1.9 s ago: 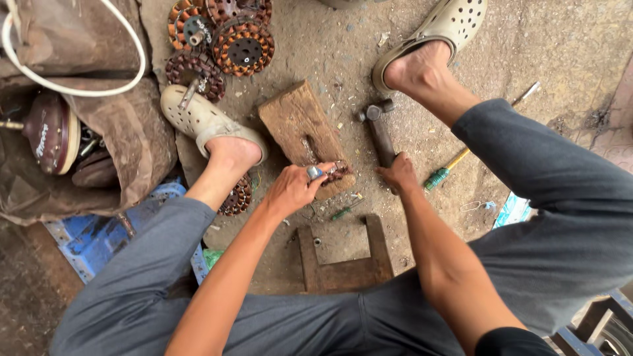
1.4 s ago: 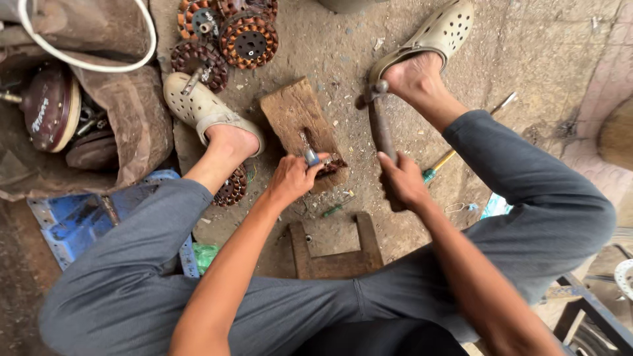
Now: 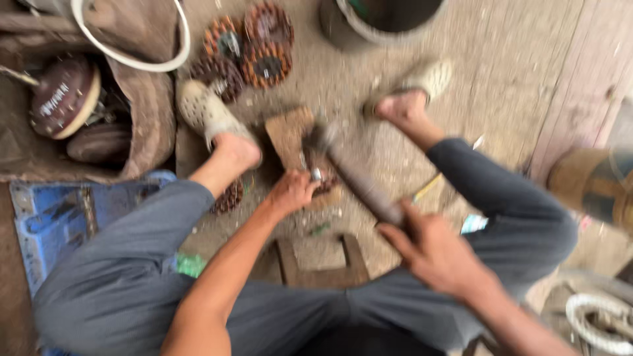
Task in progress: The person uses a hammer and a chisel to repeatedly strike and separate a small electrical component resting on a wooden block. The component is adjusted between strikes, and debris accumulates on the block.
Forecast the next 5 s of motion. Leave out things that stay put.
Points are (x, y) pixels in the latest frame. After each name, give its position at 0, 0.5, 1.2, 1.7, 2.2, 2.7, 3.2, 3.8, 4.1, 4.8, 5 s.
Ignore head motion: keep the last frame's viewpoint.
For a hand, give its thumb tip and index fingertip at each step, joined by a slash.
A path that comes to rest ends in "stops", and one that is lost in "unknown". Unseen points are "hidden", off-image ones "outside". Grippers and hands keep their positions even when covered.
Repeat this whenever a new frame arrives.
ball-peen hammer: (358, 183) (427, 189) (352, 204) (383, 181) (353, 188) (442, 176) (466, 244) (465, 237) (462, 231) stops
blue-handled chisel: (316, 176) (314, 180) (314, 182) (318, 183) (314, 184) (310, 180) (303, 181) (294, 183) (280, 155) hidden hidden
small copper-wound stator: (323, 185) (323, 185) (323, 185) (323, 185) (323, 185) (323, 185) (312, 194) (310, 194) (310, 194) (312, 196) (317, 193)
left hand: (319, 183)/(310, 184) (315, 184)/(305, 190) (317, 185)/(312, 182) (317, 190)/(322, 173) (315, 189)/(316, 176) (316, 189)/(314, 167) (315, 178)/(300, 168) (300, 172)/(277, 168) (285, 162)/(278, 155) (312, 175)/(306, 170) (313, 178)/(312, 176)
right hand: (383, 235)/(395, 219) (394, 235)/(398, 230) (380, 235)/(386, 223) (381, 231)/(390, 224) (369, 229)/(383, 222) (446, 218)/(439, 221) (465, 270)/(457, 280) (467, 259)/(456, 268) (463, 252)/(454, 262) (466, 247)/(456, 255) (467, 248)/(459, 255)

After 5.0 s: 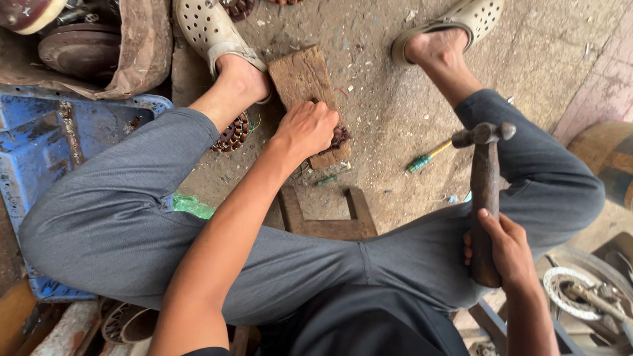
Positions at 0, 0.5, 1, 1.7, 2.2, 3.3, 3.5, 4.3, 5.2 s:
ball-peen hammer: (485, 193) (467, 181) (378, 159) (442, 172) (444, 188) (402, 166) (380, 112) (457, 188) (396, 126)
blue-handled chisel: hidden hidden hidden (318, 110) (308, 99) (324, 115) (319, 117) (307, 117) (350, 155)
small copper-wound stator: (332, 138) (324, 143) (319, 143) (319, 143) (319, 143) (319, 143) (319, 143) (319, 143) (332, 145)
left hand: (325, 124)/(324, 122) (334, 122)/(330, 119) (341, 127)/(328, 135) (327, 102)/(318, 110) (312, 105)/(304, 104) (327, 123)/(311, 123) (323, 128)/(308, 133) (313, 106)/(306, 119) (331, 152)/(330, 155)
right hand: (482, 213)/(471, 219) (464, 206)/(464, 214) (392, 191)/(409, 179) (440, 200)/(433, 211) (444, 209)/(431, 216) (410, 189)/(417, 202) (381, 170)/(392, 171) (460, 212)/(448, 222) (348, 164)/(343, 145)

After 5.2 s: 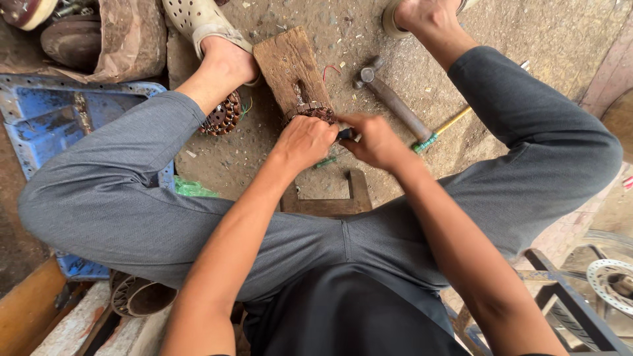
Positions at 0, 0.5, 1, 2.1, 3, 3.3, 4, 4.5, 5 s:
blue-handled chisel: (345, 134) (327, 109) (316, 93) (332, 135) (305, 114) (304, 108) (307, 128) (310, 143) (308, 141)
small copper-wound stator: (312, 117) (307, 124) (314, 128) (323, 122) (314, 125) (314, 128) (313, 133) (320, 128) (320, 128)
left hand: (327, 133)/(327, 137) (290, 114)/(288, 100) (315, 122)/(312, 114) (312, 129)/(316, 109) (305, 124)/(306, 118) (325, 118)/(317, 120) (320, 128)/(317, 126) (318, 142)/(324, 128) (316, 141)/(320, 129)
right hand: (344, 143)/(338, 124) (325, 115)/(333, 111) (313, 99)/(322, 95) (340, 148)/(334, 141) (313, 103)/(320, 112) (304, 99)/(304, 97) (308, 107)/(310, 101) (397, 126)/(416, 106) (395, 115)/(408, 123)

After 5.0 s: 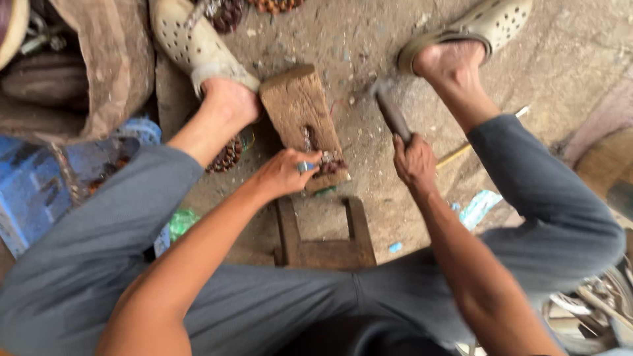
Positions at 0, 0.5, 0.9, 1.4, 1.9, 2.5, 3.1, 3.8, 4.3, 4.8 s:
ball-peen hammer: (396, 121) (356, 172) (363, 157) (342, 179) (406, 159) (445, 178) (437, 219) (365, 131) stops
blue-handled chisel: (309, 167) (330, 147) (340, 144) (337, 148) (341, 157) (338, 154) (267, 96) (294, 151) (294, 140) (290, 127)
wooden block: (305, 126) (305, 126) (305, 126) (305, 126) (305, 126) (305, 126) (305, 126) (305, 126) (310, 134) (294, 93)
left hand: (317, 169)/(321, 155) (333, 149)/(329, 148) (340, 155)/(330, 155) (341, 159)/(336, 158) (342, 167)/(338, 163) (344, 162)/(337, 153) (275, 93)/(270, 92) (306, 153)/(302, 149) (306, 140)/(304, 133) (302, 123)/(298, 116)
right hand: (396, 140)/(406, 145) (388, 185)/(404, 190) (402, 171)/(419, 196) (395, 204)/(410, 186) (422, 207)/(425, 225) (471, 194)/(460, 217) (454, 220)/(435, 243) (359, 167)/(374, 143) (340, 173)/(335, 165) (354, 139)/(348, 132)

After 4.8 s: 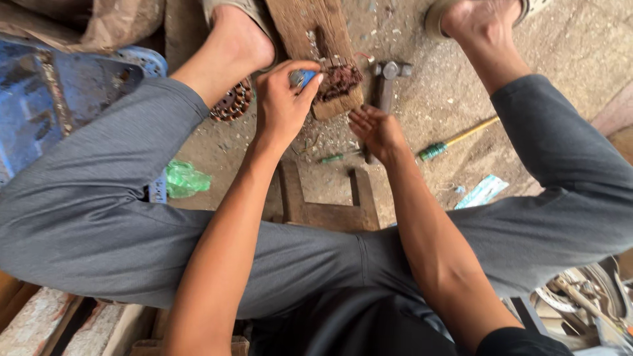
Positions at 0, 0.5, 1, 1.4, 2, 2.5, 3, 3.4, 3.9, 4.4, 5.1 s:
ball-peen hammer: (383, 101) (383, 101) (379, 109) (434, 81) (354, 121) (411, 63) (437, 57) (392, 94) stops
blue-handled chisel: (306, 78) (332, 61) (319, 85) (325, 72) (337, 68) (347, 65) (283, 20) (360, 125) (356, 92) (343, 93) (326, 94)
small copper-wound stator: (335, 81) (335, 81) (335, 81) (335, 81) (335, 81) (335, 81) (335, 81) (335, 81) (335, 81) (318, 85) (330, 81)
left hand: (319, 75)/(315, 67) (337, 49)/(332, 35) (327, 76)/(323, 53) (330, 71)/(328, 47) (350, 68)/(343, 47) (349, 65)/(344, 48) (297, 22)/(299, 19) (355, 141)/(346, 134) (284, 81)/(278, 51) (313, 97)/(301, 50) (331, 71)/(322, 44)
right hand: (367, 108)/(359, 103) (383, 104)/(381, 97) (359, 120)/(372, 135) (447, 126)/(452, 135) (423, 162)/(441, 175) (479, 158)/(476, 162) (440, 97)/(452, 110) (385, 129)/(382, 101) (361, 102)/(368, 93) (330, 73)/(337, 74) (309, 86)/(301, 52)

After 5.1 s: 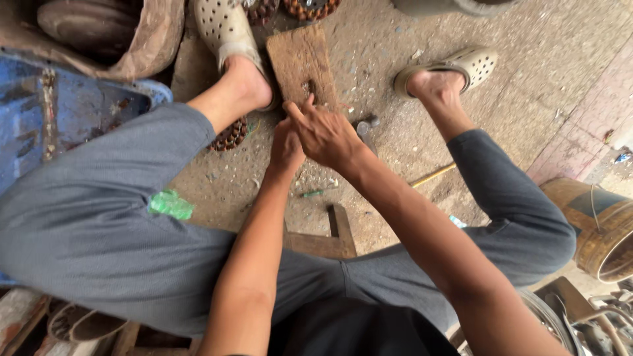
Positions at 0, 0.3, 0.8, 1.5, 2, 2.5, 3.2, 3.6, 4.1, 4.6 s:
ball-peen hammer: (368, 136) (368, 136) (381, 123) (335, 128) (404, 87) (379, 161) stops
blue-handled chisel: (312, 136) (306, 136) (306, 136) (332, 121) (296, 100) (276, 118) (278, 107) (297, 105) (300, 103) (310, 120)
left hand: (316, 119)/(310, 96) (314, 127)/(312, 108) (316, 131)/(313, 109) (338, 122)/(326, 105) (309, 94)/(315, 102) (284, 121)/(282, 115) (279, 124)/(272, 111) (288, 112)/(283, 105) (292, 119)/(286, 101) (291, 126)/(296, 114)
right hand: (299, 129)/(294, 101) (374, 131)/(394, 131) (379, 150)/(383, 165) (395, 167)/(403, 141) (423, 134)/(433, 126) (377, 174)/(383, 161) (416, 210)/(416, 196) (410, 206)/(409, 194) (409, 206)/(407, 195) (406, 207)/(405, 197)

